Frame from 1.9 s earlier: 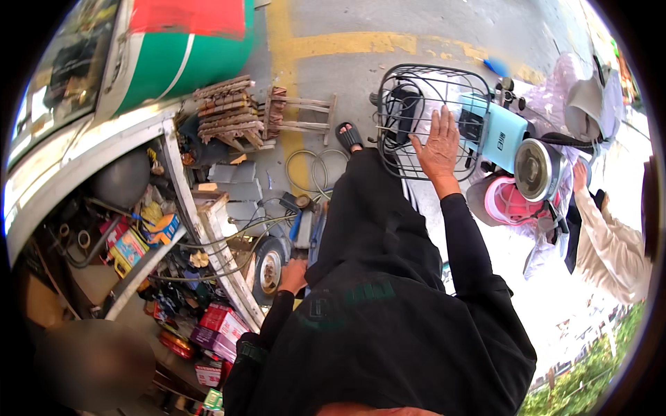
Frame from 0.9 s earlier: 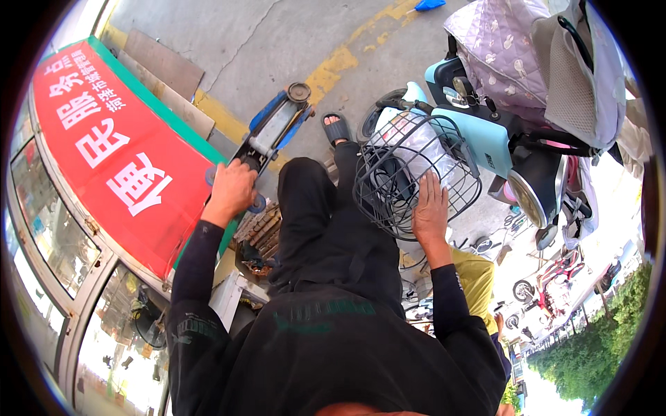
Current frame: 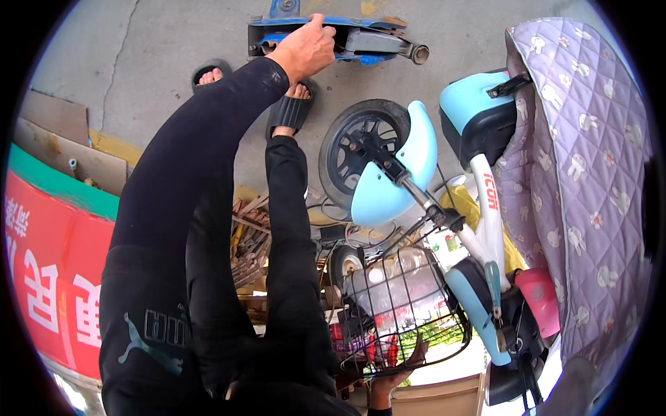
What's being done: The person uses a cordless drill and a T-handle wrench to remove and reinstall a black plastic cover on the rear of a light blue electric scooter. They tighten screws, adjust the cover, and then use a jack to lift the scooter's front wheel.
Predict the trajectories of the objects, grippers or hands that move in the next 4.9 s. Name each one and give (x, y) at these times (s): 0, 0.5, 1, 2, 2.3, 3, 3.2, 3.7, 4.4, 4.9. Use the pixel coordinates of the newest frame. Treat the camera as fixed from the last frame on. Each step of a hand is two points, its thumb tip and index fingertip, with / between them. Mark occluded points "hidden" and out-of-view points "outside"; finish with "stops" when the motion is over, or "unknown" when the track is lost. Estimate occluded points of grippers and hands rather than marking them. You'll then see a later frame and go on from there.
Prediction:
blue hydraulic floor jack: (338, 40) (340, 37) (352, 41) (392, 52) stops
light blue electric scooter: (484, 198) (484, 198) (484, 198) (484, 198) (484, 198) (484, 198) (484, 198) (484, 198) (518, 245) (517, 251)
left hand: (318, 54)/(312, 54) (327, 32)/(344, 15) (329, 38)/(325, 32) (333, 93)/(346, 82) (228, 221)/(237, 195) unknown
right hand: (398, 368)/(426, 344) (401, 366)/(429, 346) (400, 356)/(430, 340) (400, 365)/(424, 341) (395, 341)/(420, 332) (353, 330)/(345, 314) (325, 264)/(317, 245) (355, 211)/(335, 192) (382, 184)/(350, 157) (382, 184)/(348, 157)

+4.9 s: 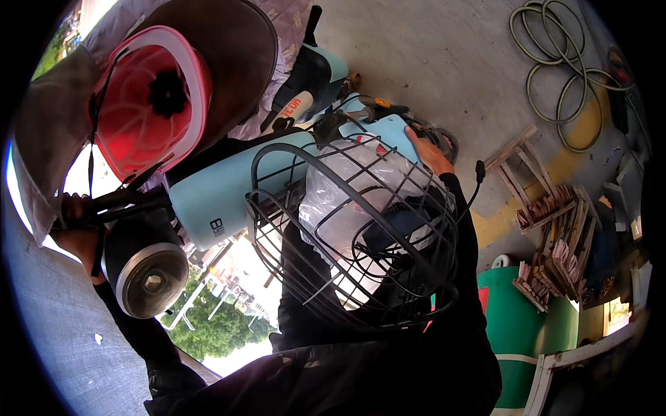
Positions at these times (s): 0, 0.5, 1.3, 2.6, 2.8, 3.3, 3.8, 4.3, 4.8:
light blue electric scooter: (255, 166) (254, 159) (251, 154) (255, 144) (255, 140) (273, 124) (295, 121) (263, 105) (261, 130)
left hand: (52, 206)/(63, 205) (50, 187)/(62, 186) (46, 177)/(54, 165) (41, 179)/(54, 161) (48, 176)/(61, 157) (148, 257)/(140, 234) (222, 315)/(218, 296) (221, 339)/(212, 319) (233, 332)/(220, 313)
right hand: (406, 128)/(414, 141) (408, 137)/(409, 147) (410, 142)/(411, 152) (406, 136)/(408, 148) (412, 138)/(409, 148) (416, 177)/(425, 160) (391, 168)/(397, 159) (467, 160)/(472, 151) (467, 92)/(472, 85)

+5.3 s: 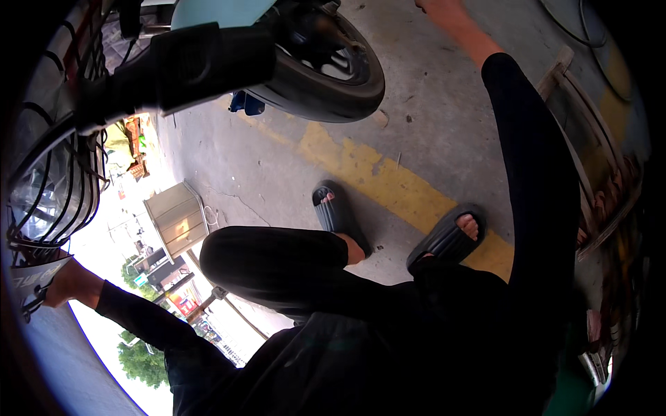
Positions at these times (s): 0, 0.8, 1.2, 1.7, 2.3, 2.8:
light blue electric scooter: (135, 36) (152, 62) (152, 73) (166, 47) (139, 35) (129, 29)
left hand: (36, 286)/(37, 257) (64, 240)/(70, 214) (71, 232)/(77, 205) (76, 224)/(80, 197) (42, 283)/(37, 277) (35, 289)/(35, 286)
right hand: outside (424, 19)/(432, 26) (411, 20)/(422, 26) (422, 34)/(436, 46) (441, 90)/(423, 89) (424, 70)/(399, 64)

